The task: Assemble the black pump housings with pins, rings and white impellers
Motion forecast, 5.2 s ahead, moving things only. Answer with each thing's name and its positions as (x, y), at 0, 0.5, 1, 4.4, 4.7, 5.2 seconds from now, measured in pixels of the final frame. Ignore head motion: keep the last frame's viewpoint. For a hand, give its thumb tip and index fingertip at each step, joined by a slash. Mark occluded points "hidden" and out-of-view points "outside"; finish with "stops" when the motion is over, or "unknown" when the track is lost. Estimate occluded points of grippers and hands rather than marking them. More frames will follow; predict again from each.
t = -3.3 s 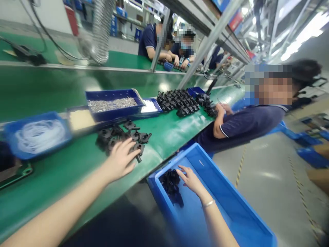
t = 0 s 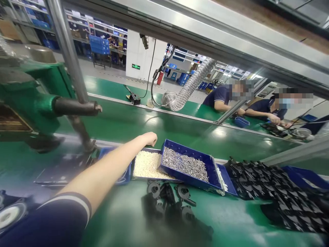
left hand: (158, 146)/(157, 145) (166, 147)/(164, 143) (158, 169)/(160, 171) unknown

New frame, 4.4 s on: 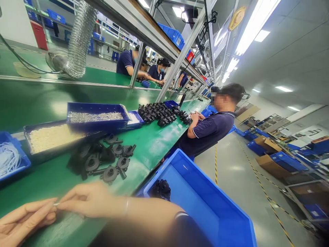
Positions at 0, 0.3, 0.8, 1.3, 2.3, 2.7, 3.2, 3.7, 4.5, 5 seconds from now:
black pump housing cover: (77, 162) (77, 162) (77, 162) (77, 162) (77, 162) (77, 162) (77, 162) (52, 178) (45, 203) (49, 205)
metal pin with white tip: (57, 204) (56, 205) (57, 205) (56, 206) (49, 210) (52, 209) (62, 196) (68, 191) (57, 198) (56, 204)
right hand: (58, 211)/(57, 208) (56, 214)/(57, 210) (54, 216)/(57, 209) (56, 211)/(60, 211) (53, 210)/(57, 218) (54, 211)/(57, 217) (64, 199)/(69, 202) (70, 194)/(72, 199) (59, 201)/(62, 202) (61, 207)/(60, 210)

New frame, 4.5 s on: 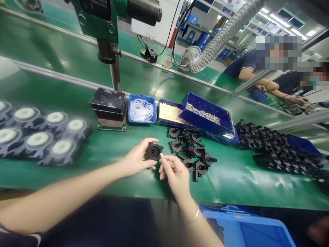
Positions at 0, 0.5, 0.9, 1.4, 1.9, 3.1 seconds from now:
black pump housing cover: (153, 152) (154, 155) (156, 152) (158, 165) (157, 165) (131, 138)
pump base with white impeller: (63, 150) (63, 150) (63, 150) (63, 150) (63, 150) (120, 150)
metal pin with white tip: (162, 156) (158, 158) (158, 160) (154, 168) (151, 175) hidden
left hand: (158, 164)/(158, 142) (155, 161)/(162, 149) (149, 163)/(162, 154) (157, 165)/(170, 160) (86, 170)/(81, 139) (126, 168)/(126, 130)
right hand: (164, 160)/(162, 160) (160, 163)/(158, 163) (160, 165)/(156, 165) (171, 159)/(161, 151) (162, 167)/(157, 161) (127, 135)/(133, 137)

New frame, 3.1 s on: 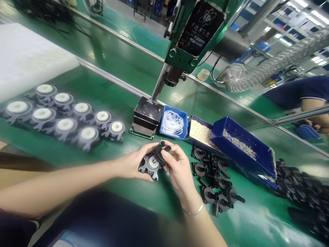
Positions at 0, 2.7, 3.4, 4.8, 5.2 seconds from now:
black pump housing cover: (161, 153) (153, 131) (175, 171) stops
pump base with white impeller: (151, 164) (150, 144) (173, 180) (172, 178) (170, 178)
left hand: (152, 182)/(158, 143) (159, 154)/(159, 130) (174, 182)/(182, 169) (169, 180)/(180, 166) (167, 180)/(179, 166)

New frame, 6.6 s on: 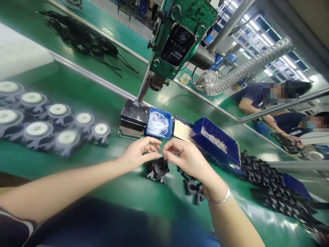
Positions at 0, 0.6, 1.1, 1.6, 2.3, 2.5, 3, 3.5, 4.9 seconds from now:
left hand: (160, 155)/(160, 145) (155, 148)/(156, 149) (156, 153)/(154, 153) (156, 162)/(154, 164) (156, 163)/(156, 164) (154, 163)/(157, 164) (164, 179)/(162, 179) (158, 177)/(162, 180) (155, 176)/(163, 157)
right hand: (165, 153)/(165, 154) (168, 150)/(167, 151) (166, 159)/(162, 158) (170, 159)/(166, 158) (178, 172)/(175, 172) (174, 173)/(172, 174) (173, 172)/(171, 172) (173, 173)/(171, 173) (158, 187)/(165, 175)

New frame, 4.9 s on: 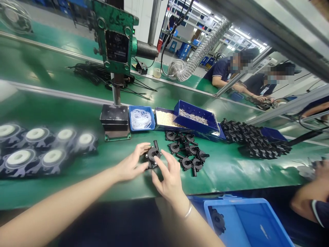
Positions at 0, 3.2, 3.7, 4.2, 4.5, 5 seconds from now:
left hand: (148, 163)/(151, 145) (179, 136)/(176, 134) (153, 149)/(151, 151) (156, 152)/(154, 154) (157, 153)/(155, 156) (158, 154)/(156, 157)

